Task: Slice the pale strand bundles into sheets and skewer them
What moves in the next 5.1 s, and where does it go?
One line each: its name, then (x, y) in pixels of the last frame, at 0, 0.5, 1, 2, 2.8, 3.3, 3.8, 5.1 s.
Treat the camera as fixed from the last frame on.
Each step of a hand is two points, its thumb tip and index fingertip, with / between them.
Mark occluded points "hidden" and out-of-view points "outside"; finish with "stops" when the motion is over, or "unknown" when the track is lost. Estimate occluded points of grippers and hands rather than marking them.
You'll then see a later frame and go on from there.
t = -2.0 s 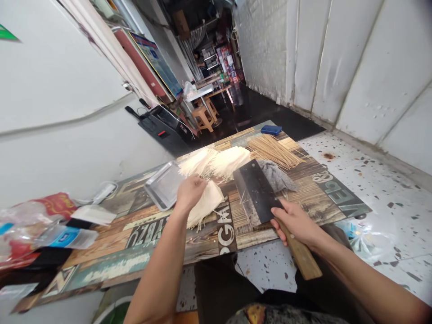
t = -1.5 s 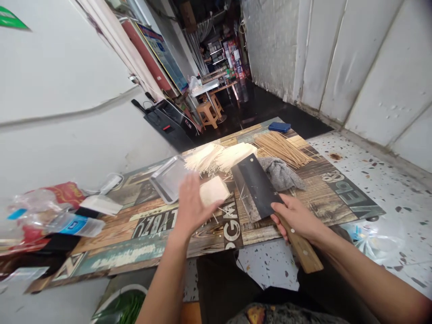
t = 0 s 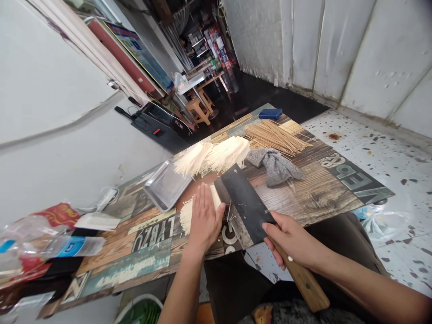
cleaver with wooden handle: (257, 221) (255, 220) (254, 221) (250, 218) (234, 217) (222, 215) (189, 163) (257, 220)
pale strand bundle (enoki mushrooms): (201, 210) (201, 209) (201, 208) (200, 207) (194, 209) (187, 212) (182, 228) (197, 213)
right hand: (259, 226)/(267, 231) (260, 225)/(268, 232) (258, 226)/(266, 232) (254, 221)/(258, 228) (235, 221)/(238, 224) (226, 224)/(224, 224) (197, 169)/(196, 169) (261, 221)/(269, 225)

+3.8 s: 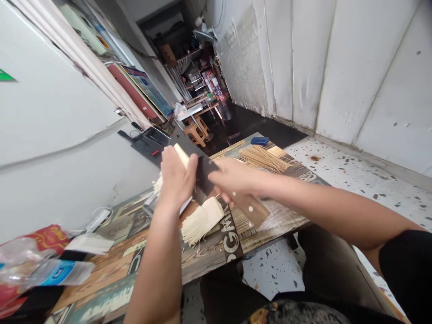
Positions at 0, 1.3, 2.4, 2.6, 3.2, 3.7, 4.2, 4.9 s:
cleaver with wooden handle: (208, 176) (253, 224) (247, 227) (248, 226) (246, 227) (241, 223) (224, 215) (206, 212)
pale strand bundle (enoki mushrooms): (203, 221) (207, 216) (206, 215) (205, 215) (203, 217) (200, 219) (194, 222) (201, 220)
right hand: (212, 181)/(213, 180) (257, 224)/(263, 227) (250, 229)/(256, 234) (249, 229)/(256, 234) (247, 230)/(254, 236) (243, 227)/(247, 230) (232, 226)/(233, 227) (216, 222)/(218, 224)

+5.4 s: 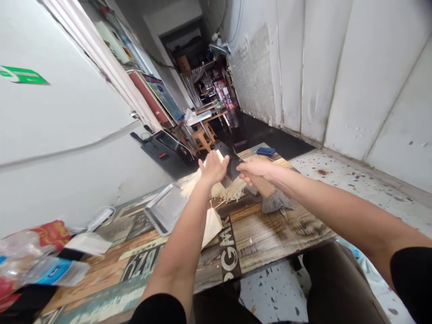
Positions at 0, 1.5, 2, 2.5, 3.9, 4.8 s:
cleaver with wooden handle: (235, 167) (260, 238) (252, 230) (240, 217) (252, 245) (249, 248)
pale strand bundle (enoki mushrooms): (210, 227) (210, 227) (210, 227) (210, 227) (210, 227) (203, 234)
left hand: (227, 157)/(215, 151) (219, 206)/(218, 209) (214, 206)/(215, 208) (204, 208)/(205, 214) (194, 244)/(192, 239) (217, 230)/(213, 212)
right hand: (236, 170)/(239, 171) (263, 239)/(272, 244) (255, 234)/(261, 237) (245, 221)/(248, 221) (255, 249)/(262, 253) (255, 254)/(260, 260)

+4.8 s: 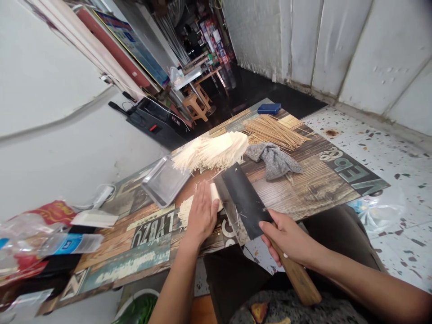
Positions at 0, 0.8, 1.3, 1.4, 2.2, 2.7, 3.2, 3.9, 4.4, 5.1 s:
cleaver with wooden handle: (251, 218) (248, 219) (247, 218) (247, 218) (246, 218) (237, 206) (234, 216) (219, 216) (187, 140) (279, 124)
pale strand bundle (enoki mushrooms): (199, 206) (199, 205) (199, 204) (200, 204) (200, 204) (198, 204) (196, 207) (188, 211) (203, 205) (203, 205)
pale strand slice: hidden hidden hidden hidden hidden hidden hidden (199, 197) (144, 135) (212, 142)
left hand: (216, 201)/(209, 182) (215, 198)/(209, 181) (213, 198)/(209, 182) (213, 198)/(209, 181) (214, 199)/(210, 182) (214, 197)/(209, 181) (213, 196)/(205, 180) (210, 195)/(200, 180) (180, 113)/(165, 101) (225, 130)/(212, 120)
right hand: (257, 224)/(263, 229) (253, 227)/(259, 232) (252, 228)/(258, 233) (252, 228)/(258, 233) (252, 229)/(258, 234) (245, 220)/(249, 225) (236, 225)/(240, 230) (222, 224)/(222, 229) (195, 150)/(197, 149) (279, 133)/(284, 132)

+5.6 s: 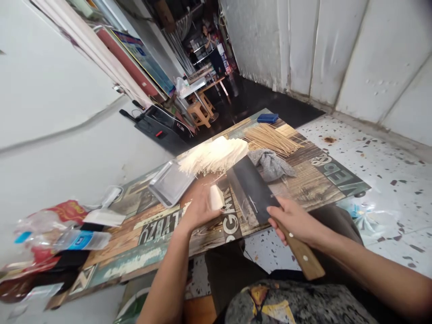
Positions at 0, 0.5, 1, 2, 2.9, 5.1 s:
cleaver with wooden handle: (260, 203) (256, 210) (255, 212) (253, 211) (238, 201) (243, 139)
pale strand bundle (enoki mushrooms): (207, 202) (210, 203) (210, 203) (209, 203) (205, 207) (218, 199)
left hand: (223, 209)/(216, 180) (225, 205)/(218, 185) (228, 204)/(220, 185) (228, 204)/(220, 185) (227, 201)/(218, 185) (231, 133)/(222, 133)
right hand: (265, 209)/(272, 211) (261, 222)/(268, 226) (260, 222)/(267, 228) (259, 222)/(265, 228) (247, 218)/(251, 223) (244, 137)/(247, 137)

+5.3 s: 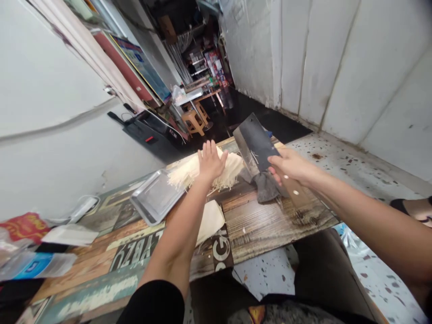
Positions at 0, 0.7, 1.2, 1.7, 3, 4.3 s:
cleaver with wooden handle: (264, 155) (254, 237) (250, 237) (248, 237) (250, 239) (239, 245)
pale strand bundle (enoki mushrooms): (209, 221) (201, 223) (206, 223) (201, 224) (200, 223) (197, 228)
left hand: (225, 154)/(211, 145) (219, 230)/(213, 203) (215, 236)/(210, 203) (214, 222)/(210, 203) stops
right hand: (266, 163)/(271, 165) (260, 244)/(266, 250) (259, 245)/(263, 251) (257, 245)/(262, 252) (256, 249)/(262, 256) (242, 249)/(246, 256)

